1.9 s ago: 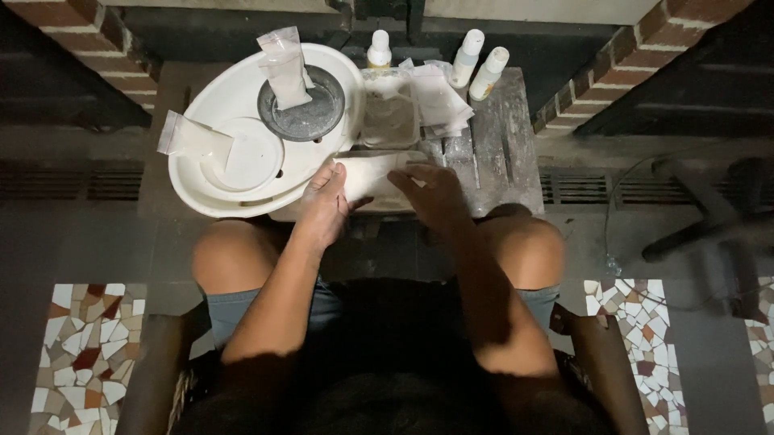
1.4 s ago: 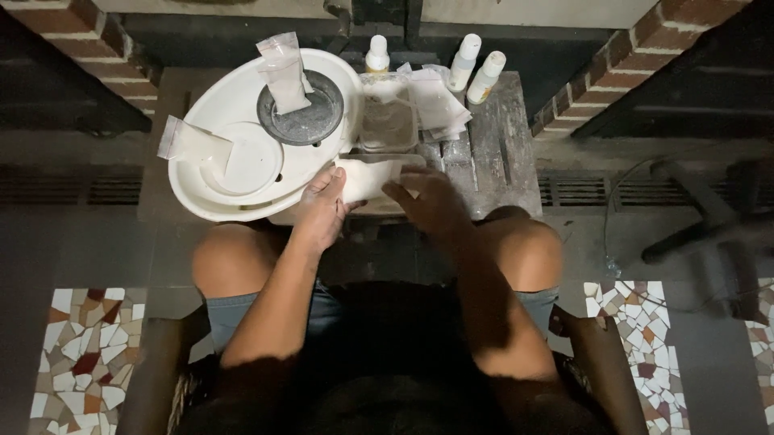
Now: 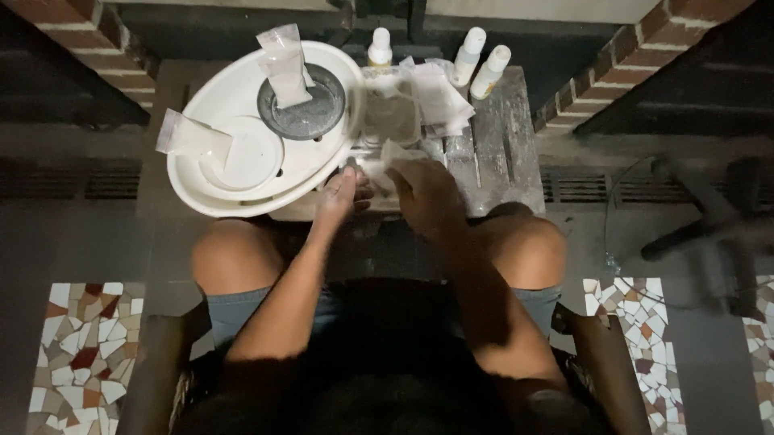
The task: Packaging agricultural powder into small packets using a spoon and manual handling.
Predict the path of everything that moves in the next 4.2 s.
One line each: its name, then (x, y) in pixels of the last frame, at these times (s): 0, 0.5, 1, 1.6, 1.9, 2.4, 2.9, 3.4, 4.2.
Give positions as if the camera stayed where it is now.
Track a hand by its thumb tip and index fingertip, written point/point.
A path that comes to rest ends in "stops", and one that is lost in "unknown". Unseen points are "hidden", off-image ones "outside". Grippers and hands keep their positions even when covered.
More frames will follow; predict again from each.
small zip bag of white powder: (382, 169) (372, 171) (361, 165) (339, 153) (336, 151) stops
metal spoon: hidden hidden (406, 188) (407, 186) (391, 176) (381, 180) (373, 183) (365, 181) (368, 187)
left hand: (348, 181)/(351, 174) (346, 164)/(355, 164) (324, 163)/(337, 159) (303, 161)/(316, 158) (297, 156)/(313, 151) stops
right hand: (387, 175)/(394, 169) (403, 163)/(406, 163) (412, 194)/(432, 184) (426, 194)/(435, 184) (400, 175)/(408, 175) (383, 181)/(383, 176) (373, 190)/(373, 193) (372, 194)/(373, 190) (383, 183)/(380, 187)

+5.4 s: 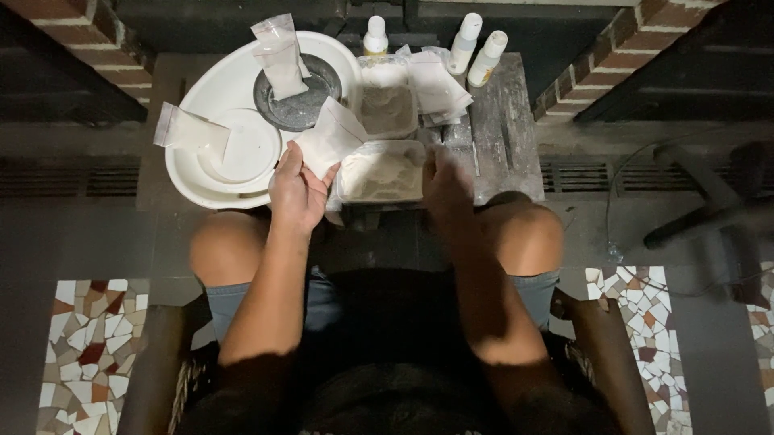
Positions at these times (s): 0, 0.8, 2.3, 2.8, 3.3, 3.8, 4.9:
small zip bag of white powder: (330, 138) (335, 148) (358, 157) (350, 165) (347, 162) (348, 164) (354, 164)
metal spoon: (423, 153) (426, 154) (427, 148) (423, 160) (419, 163) (405, 159) (424, 147)
left hand: (292, 142)/(308, 134) (297, 153)/(311, 152) (318, 151)/(336, 153) (314, 160)/(327, 161) (314, 158)/(324, 156) (313, 157)/(328, 156) (318, 156)/(334, 156)
right hand: (429, 157)/(432, 160) (459, 145)/(440, 162) (454, 140)/(439, 153) (448, 158)/(442, 168) (436, 158)/(436, 170) (436, 155)/(430, 156) (468, 140)/(457, 145)

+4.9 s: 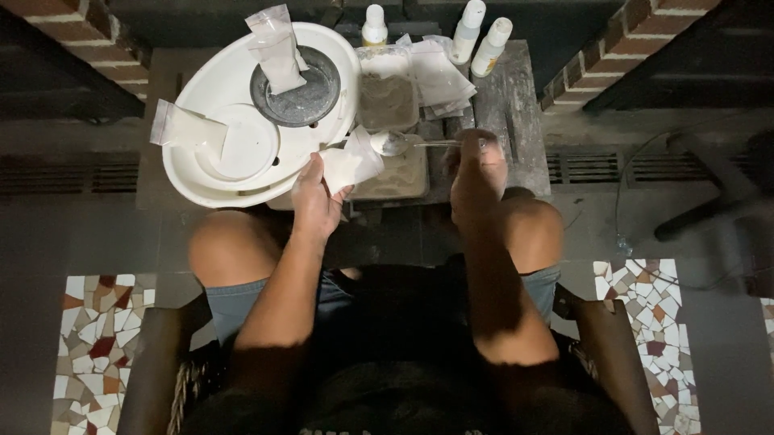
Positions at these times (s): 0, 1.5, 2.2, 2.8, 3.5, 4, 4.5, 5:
small zip bag of white powder: (351, 161) (350, 160) (366, 134) (366, 152) (359, 151) (329, 133) (318, 128) (319, 132)
metal spoon: (421, 144) (414, 164) hidden hidden hidden (406, 157) (399, 152) (386, 153)
left hand: (314, 154)/(330, 153) (311, 152)/(329, 153) (325, 154)/(359, 154) (334, 150)/(361, 155) (325, 148)/(337, 145) (296, 141)/(309, 139) (286, 140)/(297, 138) (288, 140)/(300, 139)
right hand: (466, 136)/(455, 141) (428, 153)/(444, 150) (379, 151)/(383, 154) (386, 143)/(392, 151) (380, 149)/(385, 153) (413, 154)/(436, 142) (406, 152)/(414, 149) (401, 144)/(399, 150)

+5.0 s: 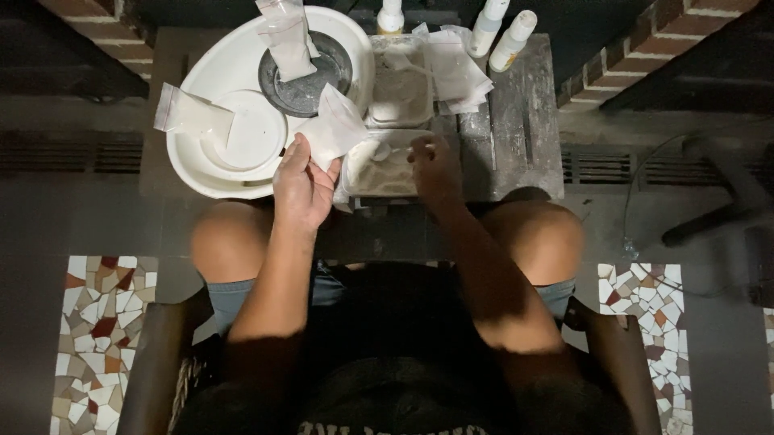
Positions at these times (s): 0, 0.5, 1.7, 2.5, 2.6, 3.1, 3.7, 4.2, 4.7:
small zip bag of white powder: (331, 127) (334, 131) (362, 145) (363, 139) (363, 140) (364, 132) (391, 133) (390, 136) (378, 136)
metal spoon: (399, 150) (417, 137) (414, 141) (427, 154) (429, 156) hidden hidden hidden hidden
left hand: (299, 134)/(312, 133) (302, 131)/(314, 131) (324, 140)/(338, 140) (354, 135)/(358, 131) (353, 139)/(355, 131) (347, 140)/(351, 141) (382, 162)/(370, 140) (396, 171)/(388, 162) (381, 163)/(369, 160)
right hand: (416, 141)/(413, 147) (464, 115)/(446, 139) (440, 131)/(430, 139) (459, 146)/(454, 152) (460, 148)/(463, 154) (361, 166)/(380, 152) (378, 159)/(400, 167) (388, 166)/(416, 162) (399, 157)/(410, 167)

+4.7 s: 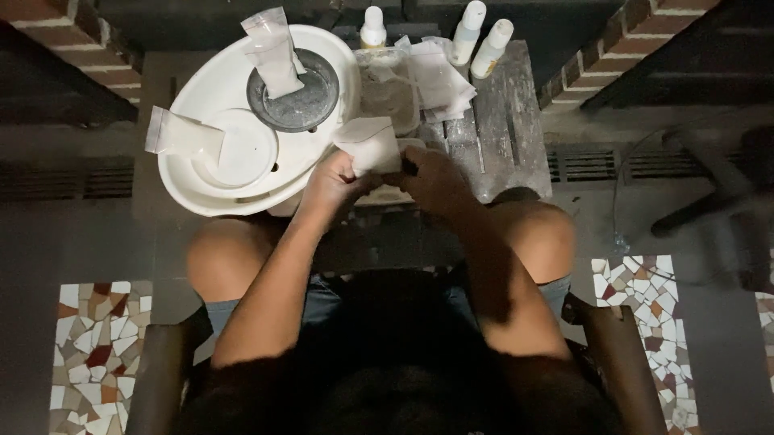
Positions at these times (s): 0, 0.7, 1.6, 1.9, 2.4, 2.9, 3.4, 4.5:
left hand: (373, 171)/(361, 169) (374, 168)/(369, 170) (376, 168)/(367, 155) (374, 168)/(366, 157) (373, 167)/(369, 160) (371, 167)/(371, 158) (363, 156)/(368, 157) (368, 165)/(368, 164)
right hand: (390, 164)/(401, 173) (385, 170)/(396, 182) (376, 167)/(390, 162) (373, 163)/(391, 165) (367, 159)/(385, 162) (369, 159)/(393, 171) (369, 154)/(393, 170) (373, 155)/(387, 167)

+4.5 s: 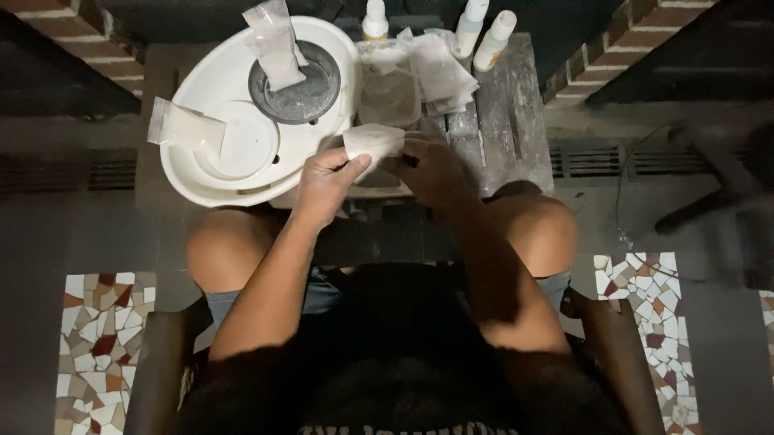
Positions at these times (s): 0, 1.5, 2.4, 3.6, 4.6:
small zip bag of white powder: (373, 145) (369, 141) (366, 149) (308, 140) (331, 135)
metal spoon: hidden hidden hidden (375, 147) (422, 109)
left hand: (368, 158)/(369, 158) (365, 148)/(366, 141) (332, 126)/(348, 140) (284, 123)/(315, 133) (293, 128)/(317, 135)
right hand: (373, 147)/(387, 160) (387, 141)/(393, 132) (366, 138)/(366, 141) (386, 138)/(387, 144) (481, 81)/(459, 92)

